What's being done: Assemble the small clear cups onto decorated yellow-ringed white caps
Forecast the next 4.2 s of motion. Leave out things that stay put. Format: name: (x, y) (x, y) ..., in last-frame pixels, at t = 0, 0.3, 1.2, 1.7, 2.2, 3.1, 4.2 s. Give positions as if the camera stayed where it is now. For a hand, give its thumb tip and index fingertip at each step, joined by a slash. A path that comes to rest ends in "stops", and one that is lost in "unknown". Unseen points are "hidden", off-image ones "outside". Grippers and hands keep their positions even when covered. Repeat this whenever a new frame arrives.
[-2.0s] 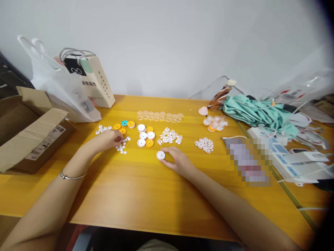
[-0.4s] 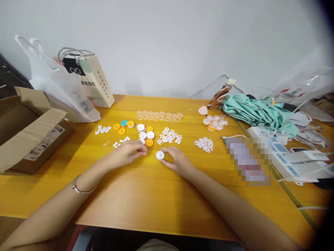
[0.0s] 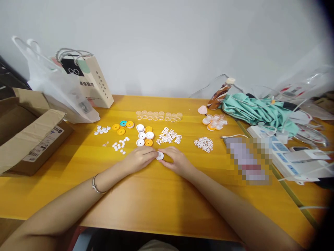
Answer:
left hand: (154, 156)/(158, 156) (153, 158)/(157, 157) (133, 152)/(135, 153) (123, 152)/(124, 155) (121, 152)/(123, 155) (156, 162)/(161, 160) (160, 160)/(161, 153)
right hand: (160, 160)/(158, 152) (160, 161)/(157, 152) (161, 160)/(158, 152) (161, 160)/(158, 152) (160, 162)/(158, 151) (163, 162)/(159, 161) (166, 159)/(162, 159)

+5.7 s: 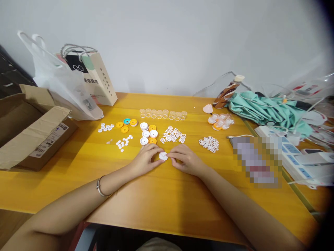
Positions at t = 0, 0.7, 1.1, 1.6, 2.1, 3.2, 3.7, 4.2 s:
yellow ring cover: (152, 140) (152, 140) (152, 140) (152, 140) (152, 140) (152, 140) (154, 142) (160, 148)
left hand: (164, 161)/(166, 152) (161, 159)/(164, 152) (121, 121)/(123, 120) (128, 132)/(124, 129) (128, 130)/(125, 127) (131, 132)/(128, 127) (152, 141)/(152, 140) (157, 152)/(156, 153)
right hand: (173, 157)/(167, 158) (167, 162)/(167, 153) (165, 166)/(167, 151) (163, 165)/(164, 150) (164, 161)/(163, 152) (165, 159)/(164, 148) stops

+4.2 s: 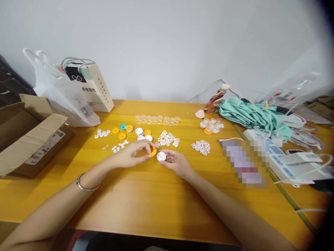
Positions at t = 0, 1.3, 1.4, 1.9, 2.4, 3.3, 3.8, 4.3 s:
white round cap: (161, 156) (160, 159) (161, 159) (159, 161) (159, 163) (159, 163) hidden hidden
yellow ring cover: (153, 152) (155, 159) (155, 159) (155, 161) stops
left hand: (150, 156)/(149, 156) (152, 164)/(158, 152) (153, 164)/(158, 153) (154, 166)/(158, 158) (155, 168)/(157, 161) (152, 168)/(159, 155) stops
right hand: (159, 163)/(158, 152) (156, 168)/(157, 155) (156, 168)/(156, 155) (157, 168)/(155, 153) (158, 169)/(154, 154) (155, 169)/(153, 157) (158, 163)/(159, 157) (175, 147)/(174, 148)

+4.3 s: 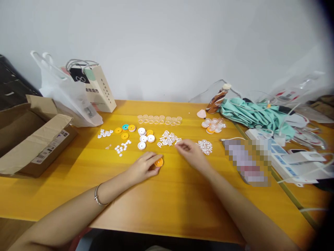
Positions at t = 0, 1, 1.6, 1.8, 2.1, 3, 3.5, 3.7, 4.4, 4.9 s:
white patterned cutout: hidden (169, 147) (158, 158) (157, 156) (157, 156) (157, 158) (157, 157) (158, 158) stops
white patterned cutout: hidden hidden hidden (178, 143) (178, 144) (176, 150) (176, 145) (169, 151) (163, 158) (164, 159)
left hand: (158, 167)/(164, 157) (159, 165)/(160, 151) (155, 162)/(157, 157) (156, 160)/(155, 156) (157, 159)/(156, 156) (156, 161)/(157, 157) (157, 160)/(157, 157) (157, 161)/(158, 157) (156, 162)/(156, 159) (157, 163)/(154, 162)
right hand: (178, 146)/(177, 147) (173, 148)/(176, 148) (173, 144)/(175, 147) (177, 142)/(181, 142) (179, 142)/(180, 143) (178, 153)/(180, 153) (174, 147)/(180, 146) (169, 153)/(171, 148) (163, 160)/(162, 154) (163, 162)/(161, 156)

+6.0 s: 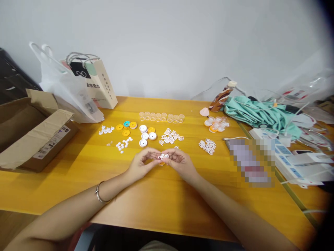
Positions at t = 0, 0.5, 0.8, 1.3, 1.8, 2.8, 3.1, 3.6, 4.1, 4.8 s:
white patterned cutout: (162, 156) (166, 149) (165, 147) (164, 154) (162, 161) (161, 158) (157, 151) (160, 156) (161, 158) (163, 160)
white patterned cutout: (165, 156) (168, 150) (167, 147) (165, 154) (164, 161) (162, 159) (158, 151) (162, 156) (163, 158) (163, 160)
white patterned cutout: (176, 147) (176, 147) (176, 147) (176, 147) (176, 147) (176, 147) (176, 147) (176, 150) (171, 153) (166, 159)
left hand: (160, 161)/(159, 156) (161, 152)/(160, 145) (161, 150)/(161, 147) (160, 156)/(160, 152) (160, 164)/(164, 159) (159, 158)/(158, 156) (154, 152)/(154, 151) (158, 158)/(157, 156) (158, 160)/(157, 158) (158, 163)/(158, 162)
right hand: (163, 160)/(162, 155) (164, 155)/(166, 148) (163, 152)/(168, 147) (162, 159)/(165, 154) (164, 165)/(163, 160) (167, 161)/(163, 157) (176, 149)/(177, 142) (175, 148)/(177, 150) (170, 157)/(169, 150) (164, 164)/(161, 158)

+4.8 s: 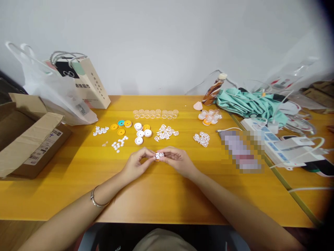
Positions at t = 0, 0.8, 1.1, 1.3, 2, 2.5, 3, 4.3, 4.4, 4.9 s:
small clear cup: (136, 116) (136, 116) (136, 116) (136, 116) (136, 116) (136, 116) (136, 116) (136, 115) (137, 115) (153, 145)
left hand: (154, 159)/(154, 158) (158, 158)/(156, 155) (159, 158)/(157, 157) (157, 157)/(156, 153) (161, 160)/(161, 153) (162, 159)/(162, 152) (161, 159)/(161, 153) (138, 116)/(136, 111) (138, 114)/(135, 111) (151, 151)/(152, 136)
right hand: (160, 160)/(157, 153) (159, 162)/(160, 156) (157, 161)/(160, 156) (160, 156)/(162, 152) (163, 152)/(157, 148) (163, 153)/(157, 150) (163, 155)/(156, 152) (160, 160)/(159, 151) (160, 159)/(160, 152) (158, 162)/(158, 152)

